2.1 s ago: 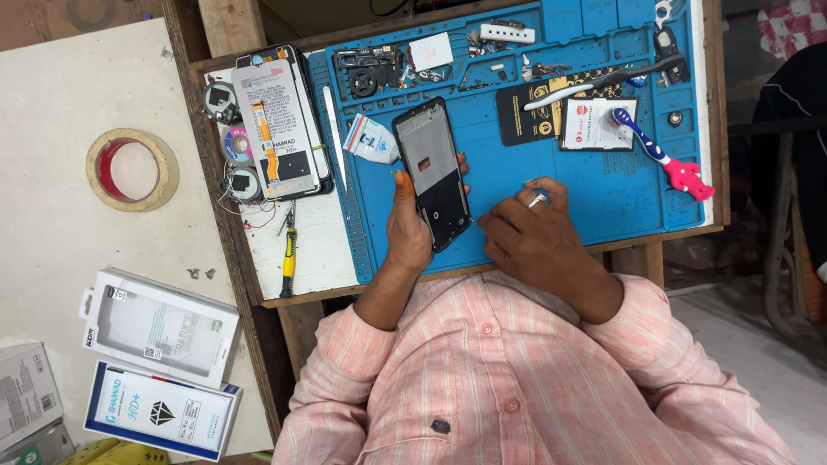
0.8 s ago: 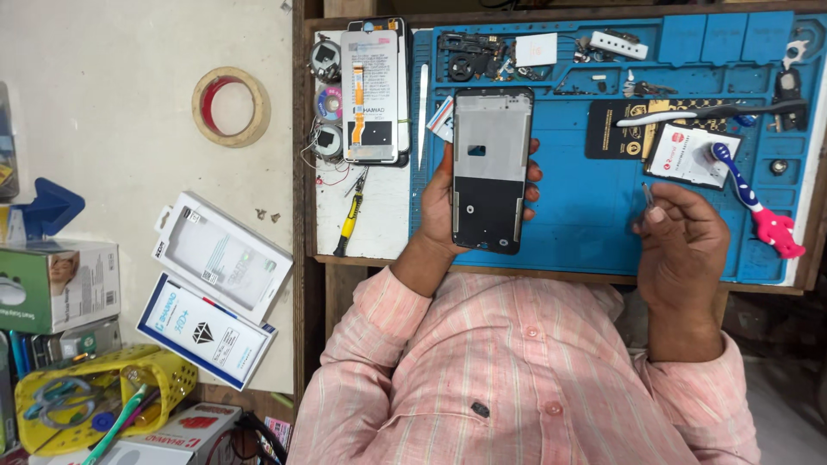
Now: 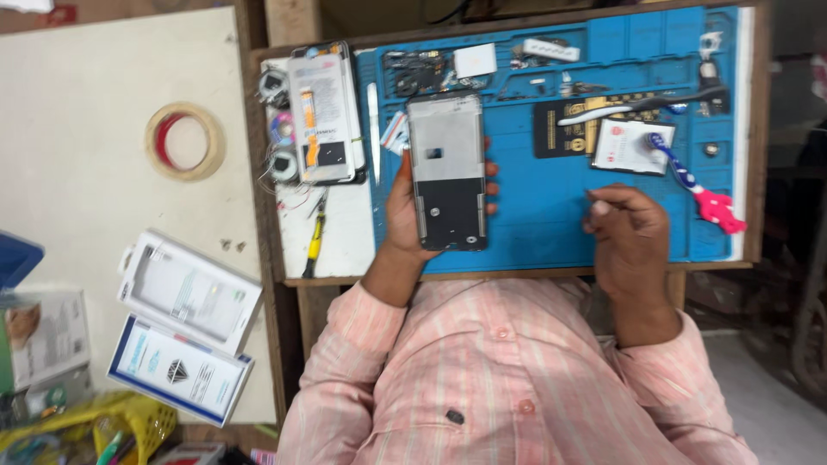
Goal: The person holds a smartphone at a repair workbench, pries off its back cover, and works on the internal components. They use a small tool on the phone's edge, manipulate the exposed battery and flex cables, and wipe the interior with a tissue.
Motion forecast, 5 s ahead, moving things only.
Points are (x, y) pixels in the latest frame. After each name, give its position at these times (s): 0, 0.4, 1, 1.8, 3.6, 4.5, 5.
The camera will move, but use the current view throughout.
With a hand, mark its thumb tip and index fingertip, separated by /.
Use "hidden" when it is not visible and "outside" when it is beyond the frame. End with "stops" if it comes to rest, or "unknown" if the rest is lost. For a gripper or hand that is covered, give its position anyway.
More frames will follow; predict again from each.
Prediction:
black and silver phone frame: (447, 172) (455, 172) (445, 148) (443, 142) (484, 167) (512, 204) (526, 178)
small thin metal blade: (591, 195) (585, 194) (504, 226) (510, 229) (585, 178) stops
left hand: (402, 147)/(481, 139) (408, 144)/(490, 139) (393, 148)/(462, 112) (390, 146)/(454, 108) (442, 120)/(506, 144) (459, 128)/(516, 172) (428, 132)/(470, 138)
right hand: (597, 205)/(596, 195) (595, 201)/(595, 194) (519, 230)/(517, 237) (524, 236)/(517, 241) unknown

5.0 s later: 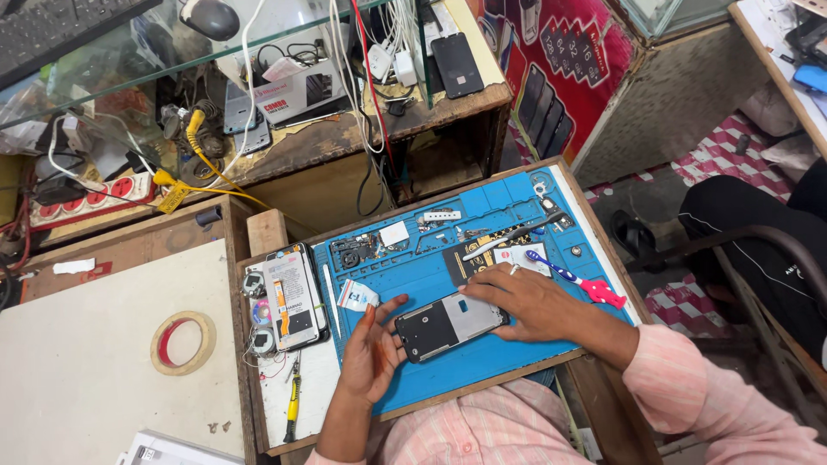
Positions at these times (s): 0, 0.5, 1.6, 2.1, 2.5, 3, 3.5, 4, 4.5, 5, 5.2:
replacement phone display panel with orange flex cable: (291, 298) (291, 298) (291, 298) (291, 298) (291, 298) (291, 298) (291, 298) (291, 298) (291, 298) (289, 275) (289, 274)
left hand: (369, 305)/(409, 299) (418, 346)/(398, 295) (419, 361)/(396, 302) (424, 369)/(400, 308) (426, 374)/(400, 313) (403, 385)/(378, 322) (421, 382)/(398, 319) (349, 336)/(304, 319) (324, 293)/(264, 282) (321, 290)/(272, 288) (323, 289)/(273, 285)

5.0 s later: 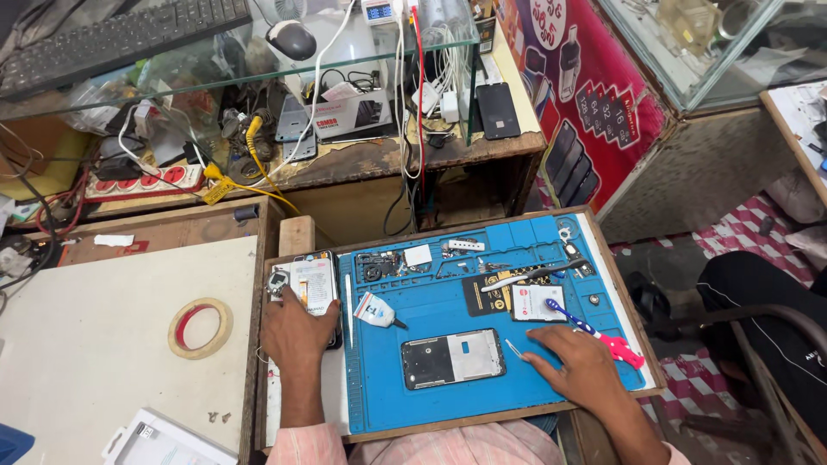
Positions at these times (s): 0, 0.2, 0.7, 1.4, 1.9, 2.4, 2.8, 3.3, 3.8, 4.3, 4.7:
replacement phone display panel with orange flex cable: (313, 287) (313, 286) (313, 287) (417, 325) (426, 330) (439, 322) (473, 315) (524, 292) (535, 290) (536, 293) (546, 306)
left hand: (337, 306)/(290, 298) (339, 306)/(292, 295) (339, 309)/(279, 278) (426, 368)/(388, 313) (440, 375)/(400, 311) (462, 364)/(438, 297) (483, 380)/(448, 298) (425, 411)/(404, 335) (422, 410)/(405, 333) (423, 406)/(402, 333) (416, 399)/(402, 327)
right hand: (527, 358)/(533, 337) (527, 358)/(534, 337) (529, 358)/(535, 337) (464, 315)/(458, 302) (494, 303)/(494, 292) (481, 392)/(459, 322) (515, 369)/(475, 331) (587, 323)/(518, 305) (602, 323)/(524, 312) (603, 324)/(526, 302) (601, 336)/(533, 309)

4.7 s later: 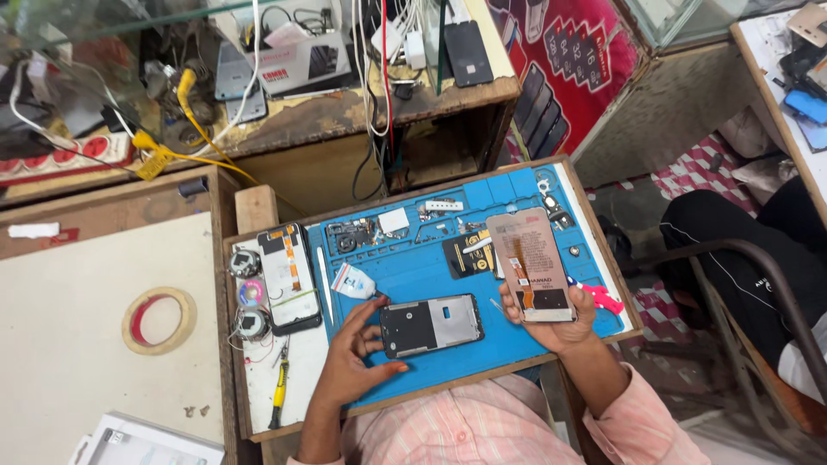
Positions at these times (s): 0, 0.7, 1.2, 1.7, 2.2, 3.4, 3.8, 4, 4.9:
black and silver phone frame: (432, 325) (423, 329) (419, 326) (416, 324) (418, 325) (401, 334) (394, 331) (382, 332) (373, 342)
replacement phone display panel with orange flex cable: (531, 265) (501, 272) (493, 258) (469, 286) (469, 290) (463, 314) (456, 318) (442, 323) (426, 326)
left hand: (403, 367)/(382, 296) (392, 360)/(378, 294) (391, 354)/(378, 289) (389, 349)/(379, 286) (388, 353)/(378, 290) (390, 364)/(381, 297) (392, 362)/(383, 295) stops
right hand: (583, 289)/(514, 266) (530, 320)/(506, 273) (508, 308)/(505, 250) (485, 329)/(482, 275) (485, 335)/(483, 279) (490, 354)/(475, 299) (485, 354)/(470, 300) (470, 355)/(453, 300) (454, 362)/(440, 305)

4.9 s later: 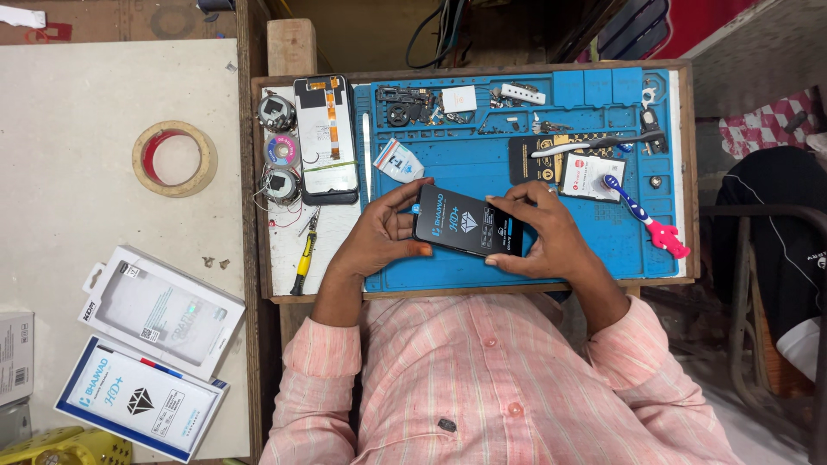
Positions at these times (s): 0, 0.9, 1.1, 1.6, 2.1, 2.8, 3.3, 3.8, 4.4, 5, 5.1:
replacement phone display panel with orange flex cable: (469, 222) (470, 226) (469, 226) (469, 226) (468, 226) (463, 228) (456, 211) (478, 206) (495, 210) (507, 209) (508, 207)
left hand: (430, 255)/(430, 180) (432, 256)/(433, 181) (433, 257)/(432, 181) (432, 259)/(434, 180) (431, 261)/(433, 184) (426, 261)/(427, 184) (418, 253)/(396, 180) (444, 262)/(404, 201) (448, 261)/(442, 214) (466, 278)/(462, 218) (469, 276)/(464, 217)
right hand: (490, 265)/(491, 203) (491, 271)/(489, 207) (491, 271)/(486, 209) (491, 270)/(484, 210) (488, 270)/(482, 209) (481, 274)/(477, 210) (576, 203)/(552, 171) (522, 203)/(517, 190) (524, 200)/(526, 187) (532, 191)/(533, 176) (528, 195)/(532, 174)

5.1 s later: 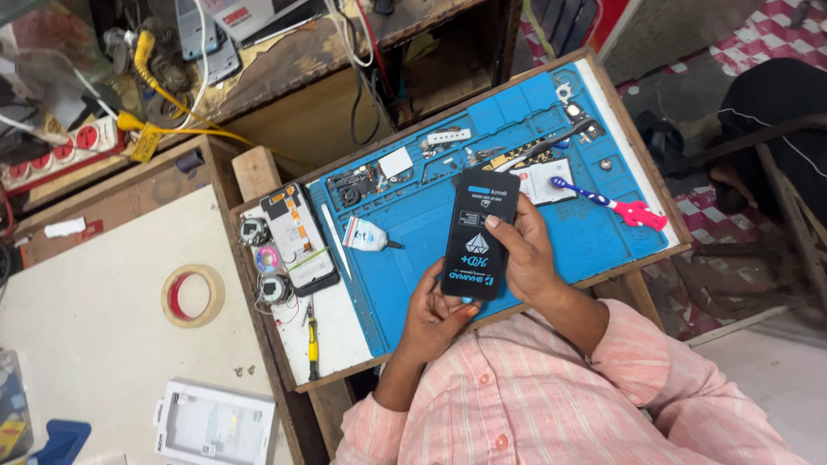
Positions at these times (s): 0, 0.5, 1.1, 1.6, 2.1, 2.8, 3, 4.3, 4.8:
replacement phone display panel with orange flex cable: (481, 234) (490, 235) (493, 238) (491, 238) (485, 248) (498, 239) (502, 232) (510, 220) (501, 231)
left hand: (473, 308)/(450, 254) (484, 316)/(462, 259) (489, 327)/(464, 256) (481, 320)/(458, 251) (426, 242)/(439, 191) (443, 254)/(460, 214) (450, 264)/(467, 227) (463, 300)/(470, 283) (478, 260)/(459, 231)
right hand: (489, 219)/(488, 199) (485, 223)/(491, 197) (483, 224)/(489, 202) (483, 226)/(489, 198) (474, 237)/(475, 206) (486, 229)/(490, 198) (493, 222)/(498, 191) (501, 205)/(507, 177) (491, 220)/(496, 188)

